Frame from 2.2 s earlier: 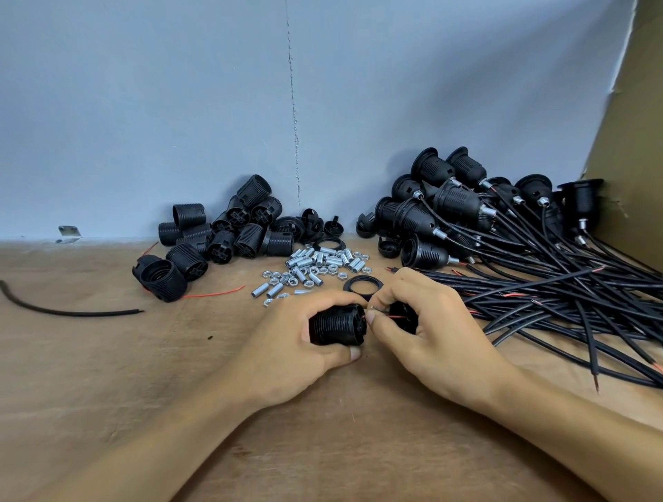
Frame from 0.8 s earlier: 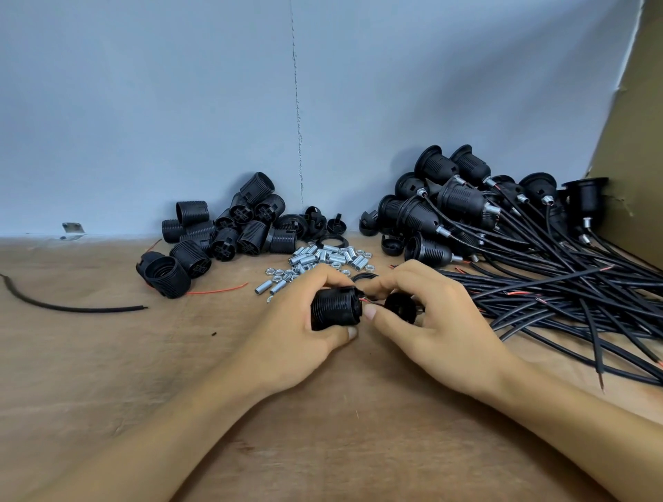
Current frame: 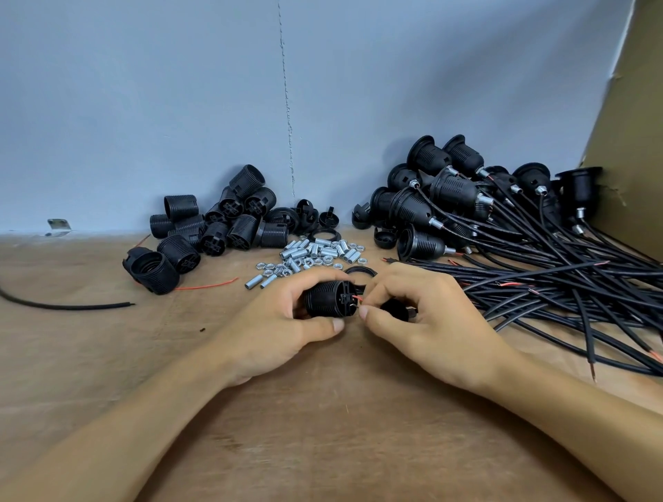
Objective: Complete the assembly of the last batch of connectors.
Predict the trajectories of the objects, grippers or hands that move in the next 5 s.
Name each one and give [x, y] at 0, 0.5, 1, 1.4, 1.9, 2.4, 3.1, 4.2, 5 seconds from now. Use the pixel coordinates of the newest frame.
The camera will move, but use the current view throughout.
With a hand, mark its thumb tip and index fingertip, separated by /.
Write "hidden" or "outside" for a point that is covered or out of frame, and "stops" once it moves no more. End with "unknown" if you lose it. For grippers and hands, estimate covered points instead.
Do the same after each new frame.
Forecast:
black socket cap with cable: [395, 309] [395, 316] [394, 320] [395, 313] [397, 314] [395, 313] [378, 300] [362, 291] [358, 294]
left hand: [343, 326]/[359, 279] [348, 328]/[367, 279] [350, 330]/[361, 280] [350, 327]/[357, 281] [351, 329]/[359, 284] [357, 330]/[363, 290] [348, 316]/[337, 277] [375, 301]/[340, 281] [372, 302]/[345, 287]
right hand: [362, 311]/[368, 323] [363, 316]/[366, 323] [364, 320]/[366, 327] [366, 318]/[368, 319] [367, 315]/[371, 318] [366, 313]/[367, 316] [379, 317]/[369, 290] [367, 311]/[353, 280] [363, 313]/[352, 289]

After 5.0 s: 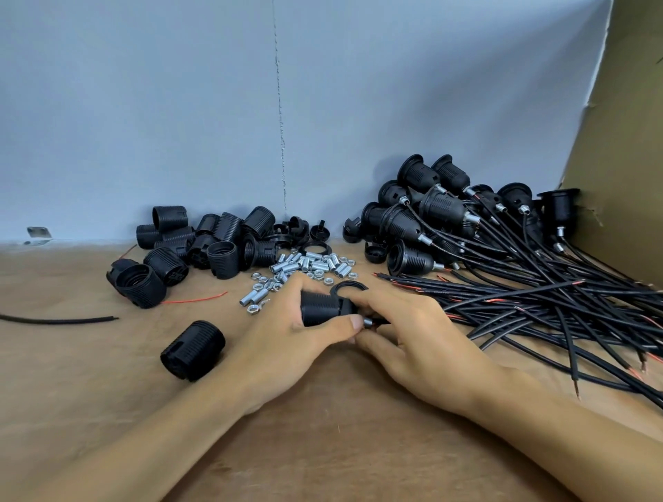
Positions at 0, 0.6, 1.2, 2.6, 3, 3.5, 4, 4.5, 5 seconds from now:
black threaded socket body: [319, 308] [320, 313] [324, 314] hidden hidden [371, 283] [380, 267] [357, 287] [352, 307]
black socket cap with cable: [348, 311] [358, 320] [358, 326] hidden hidden [397, 290] [408, 277] [384, 295] [379, 313]
black plastic shade ring: [349, 290] [349, 290] [349, 290] [349, 290] [349, 290] [349, 290] [350, 280] [331, 286] [330, 299]
black threaded socket shell: [193, 350] [193, 350] [193, 350] [214, 306] [231, 281] stops
left hand: [362, 319]/[335, 303] [372, 321]/[352, 317] [360, 315]/[344, 304] unknown
right hand: [353, 329]/[342, 305] [350, 342]/[348, 318] [354, 342]/[336, 302] [198, 309]/[199, 290] [227, 254]/[239, 253] [375, 301]/[367, 263] [385, 284]/[378, 247] [363, 304]/[354, 263] [352, 326]/[338, 276]

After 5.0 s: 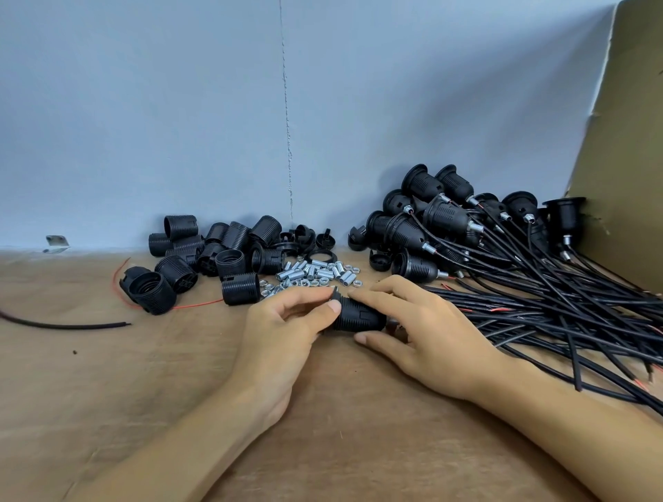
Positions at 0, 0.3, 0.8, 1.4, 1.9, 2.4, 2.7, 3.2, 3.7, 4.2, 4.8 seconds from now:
black threaded socket body: [357, 316] [356, 312] [340, 308] [353, 303] [354, 300] [357, 301] [357, 305] [359, 303] [351, 315] [351, 310] [356, 301]
black socket cap with cable: [383, 322] [382, 317] [365, 317] [380, 306] [381, 304] [385, 306] [385, 307] [388, 307] [379, 317] [380, 312] [386, 305]
black plastic shade ring: [336, 307] [333, 304] [317, 296] [330, 307] [333, 302] [335, 296] [335, 303] [326, 328] [323, 322] [327, 308] [337, 295]
left hand: [338, 305]/[338, 292] [336, 302]/[335, 301] [313, 290]/[312, 300] [329, 295]/[328, 305] [329, 291]/[325, 281] [347, 313]/[338, 277] [334, 308]/[334, 279] [341, 309]/[346, 284] [314, 322]/[338, 292] [331, 288]/[345, 274] [325, 309]/[341, 270]
right hand: [357, 334]/[343, 285] [358, 332]/[348, 286] [343, 331]/[340, 288] [365, 322]/[355, 282] [369, 317]/[360, 278] [369, 315]/[363, 280] [369, 314]/[361, 282] [372, 313]/[362, 280] [360, 325]/[351, 284] [361, 322]/[357, 283] [370, 305]/[360, 282]

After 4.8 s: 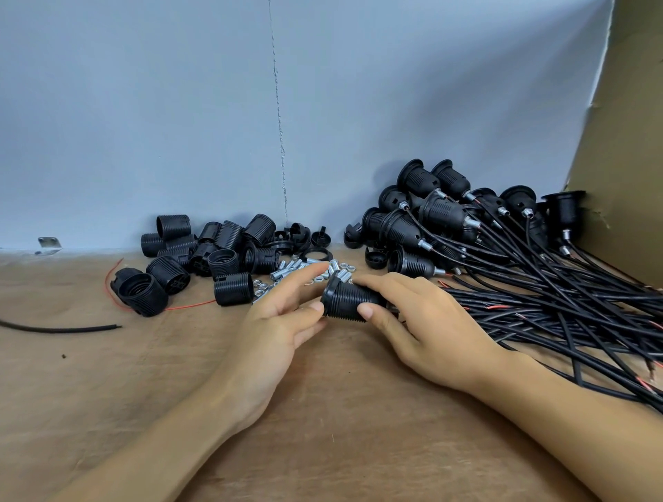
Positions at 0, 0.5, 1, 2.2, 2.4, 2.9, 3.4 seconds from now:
black threaded socket body: [350, 300] [349, 306] [354, 315] [348, 316] [342, 321] [338, 304] [343, 313]
black socket cap with cable: [380, 303] [379, 313] [378, 325] [373, 318] [366, 327] [365, 301] [368, 313]
black plastic shade ring: [329, 294] [326, 303] [334, 311] [323, 315] [319, 314] [314, 309] [321, 315]
left hand: [319, 308]/[334, 268] [324, 299]/[331, 279] [331, 314]/[339, 285] [336, 306]/[331, 291] [335, 303]/[332, 290] [319, 288]/[321, 287] [325, 294]/[325, 290]
right hand: [363, 304]/[354, 280] [366, 295]/[348, 282] [358, 300]/[343, 283] [335, 343]/[345, 253] [340, 322]/[345, 254] [340, 317]/[340, 259] [336, 328]/[339, 257]

